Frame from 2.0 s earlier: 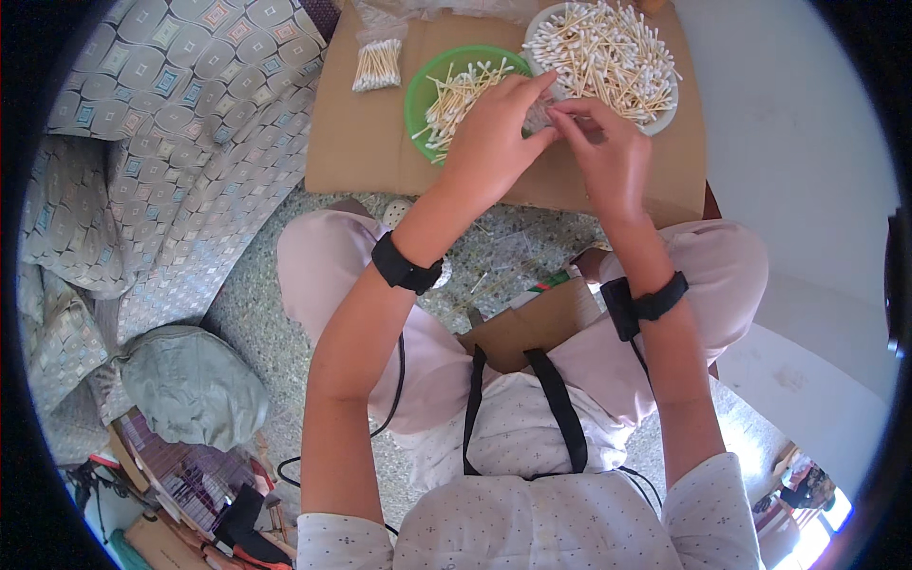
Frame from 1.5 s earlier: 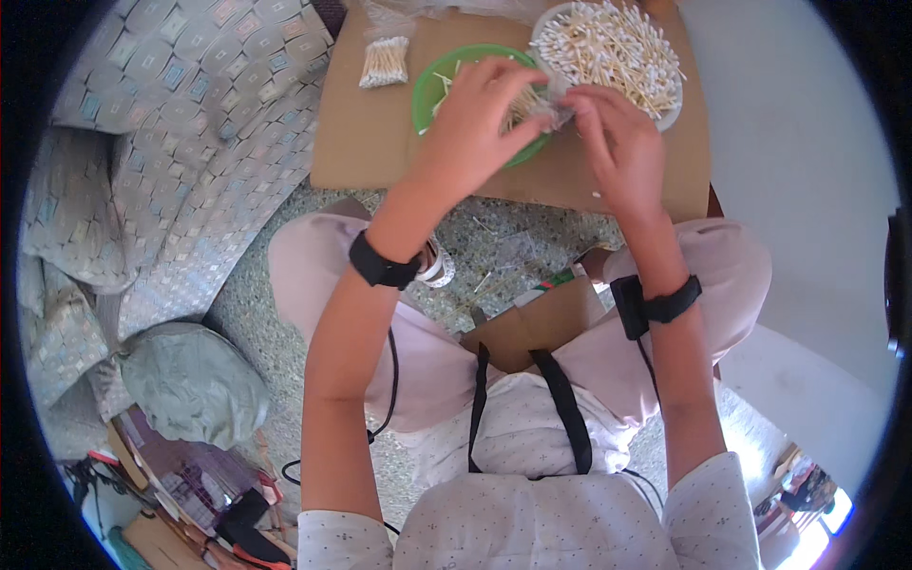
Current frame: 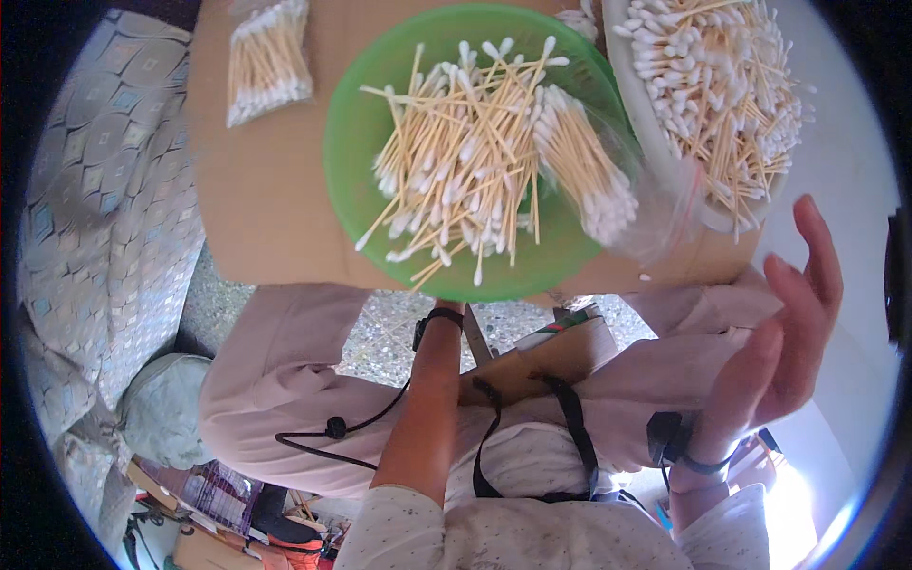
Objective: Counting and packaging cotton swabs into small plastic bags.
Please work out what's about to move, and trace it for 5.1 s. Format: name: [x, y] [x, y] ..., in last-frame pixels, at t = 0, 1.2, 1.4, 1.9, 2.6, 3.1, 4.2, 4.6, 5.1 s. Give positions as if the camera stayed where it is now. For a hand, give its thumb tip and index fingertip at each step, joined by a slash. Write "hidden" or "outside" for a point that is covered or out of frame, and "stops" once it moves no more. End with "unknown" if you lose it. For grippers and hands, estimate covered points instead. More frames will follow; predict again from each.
left hand: [464, 284]/[454, 272] [532, 326]/[531, 311] [535, 326]/[536, 310] unknown
right hand: [778, 336]/[772, 258] [799, 319]/[801, 251] [740, 257]/[757, 165] [709, 199]/[753, 125] unknown

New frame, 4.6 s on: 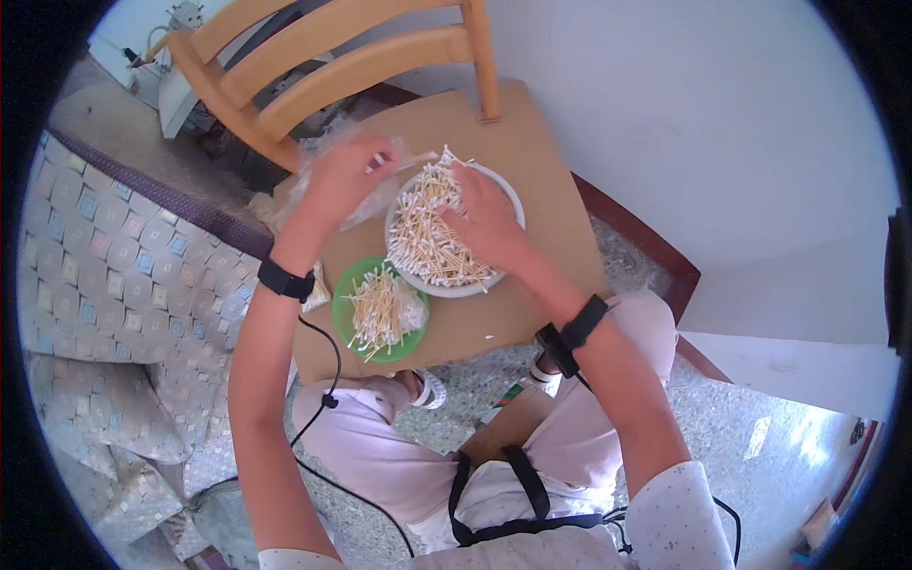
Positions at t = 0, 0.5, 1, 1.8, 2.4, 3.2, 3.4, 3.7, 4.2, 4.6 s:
left hand: [393, 172]/[393, 164] [352, 172]/[359, 161] [297, 281]/[306, 264] [513, 382]/[519, 369] [534, 404]/[540, 391] [539, 403]/[540, 396] [536, 397]/[537, 392] [537, 388]/[536, 386] [538, 394]/[536, 392] [539, 396]/[535, 395]
right hand: [436, 218]/[452, 165] [438, 213]/[448, 168] [438, 226]/[451, 166] [471, 131]/[478, 126] [447, 164]/[448, 164] [453, 243]/[441, 186] [453, 242]/[442, 188] [458, 241]/[439, 179] [459, 264]/[409, 225] [451, 261]/[418, 236]

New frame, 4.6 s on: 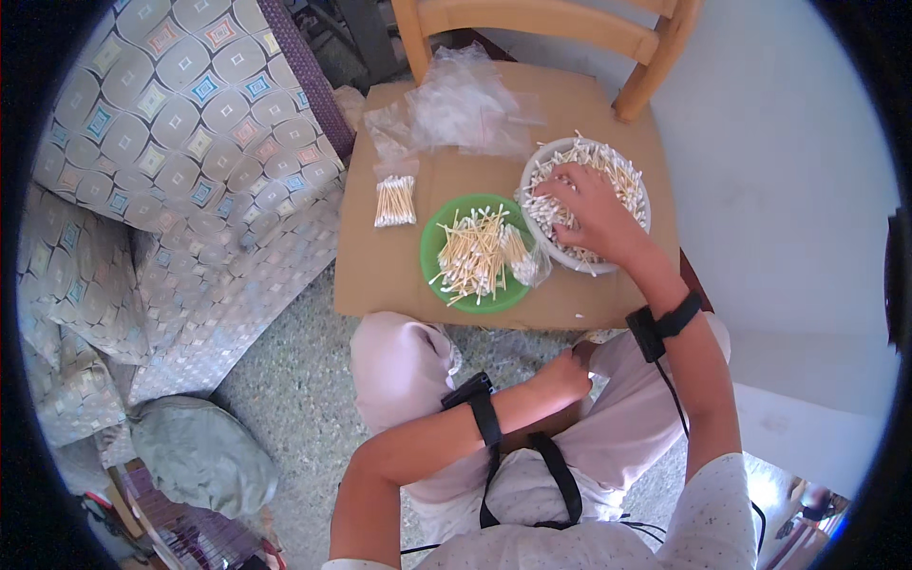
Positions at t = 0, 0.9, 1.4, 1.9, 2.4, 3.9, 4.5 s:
wooden cotton swab: hidden hidden hidden hidden [538, 174] [562, 184] hidden
left hand: [573, 392]/[568, 390] [566, 374]/[563, 373] [562, 369]/[560, 369] [607, 380]/[608, 370] [559, 186]/[559, 158] [547, 192]/[547, 189] [523, 274]/[526, 236]
right hand: [562, 230]/[544, 193] [569, 216]/[561, 178] [552, 215]/[551, 153] [581, 192]/[580, 157] [618, 185]/[620, 177] [590, 193]/[583, 182] [607, 183]/[608, 161]

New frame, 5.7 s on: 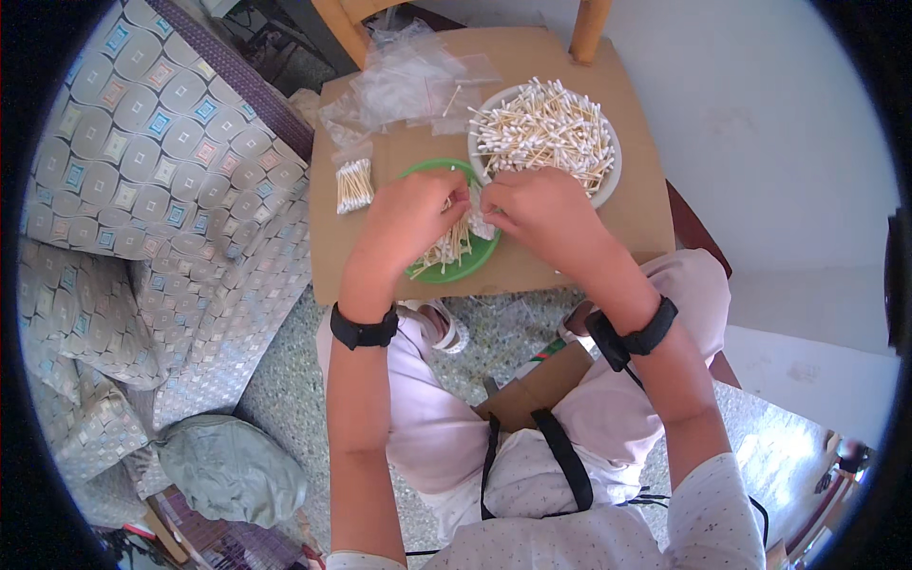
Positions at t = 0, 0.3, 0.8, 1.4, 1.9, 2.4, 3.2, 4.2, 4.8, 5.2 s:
wooden cotton swab: hidden hidden hidden hidden hidden [543, 137] [496, 134] [484, 126] [504, 148] [509, 162]
left hand: [464, 207]/[456, 198] [463, 210]/[454, 200] [465, 207]/[456, 200] [451, 186]/[449, 179] [466, 183]/[463, 171] [525, 174]/[532, 169] [490, 141]/[490, 126] [477, 132]/[493, 120] [514, 161]/[507, 142] [488, 200]/[488, 184]
right hand: [493, 217]/[501, 211] [492, 216]/[499, 216] [513, 189]/[514, 176] [567, 151]/[572, 146] [575, 122]/[581, 116] [544, 126]/[538, 121] [533, 137]/[523, 140] [529, 143]/[525, 129] [522, 155]/[521, 138] [521, 159]/[523, 140]

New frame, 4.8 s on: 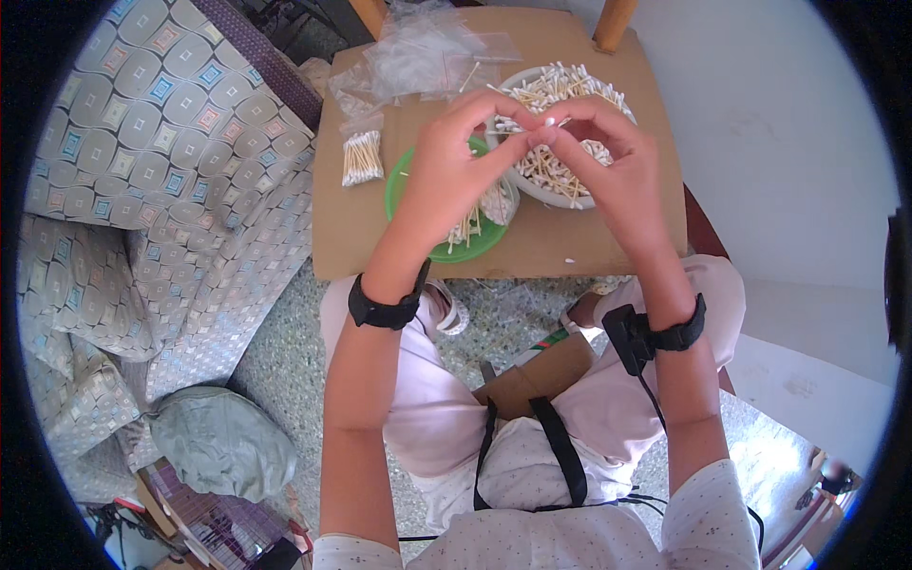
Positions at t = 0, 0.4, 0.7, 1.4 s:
wooden cotton swab: [524, 128] [527, 143] [509, 165] [505, 179]
left hand: [533, 143]/[527, 122] [501, 181]/[503, 164] [497, 182]/[493, 165] [499, 171]/[487, 158]
right hand: [543, 137]/[543, 119] [540, 141]/[543, 122] [528, 161]/[531, 147] [511, 186]/[517, 176]

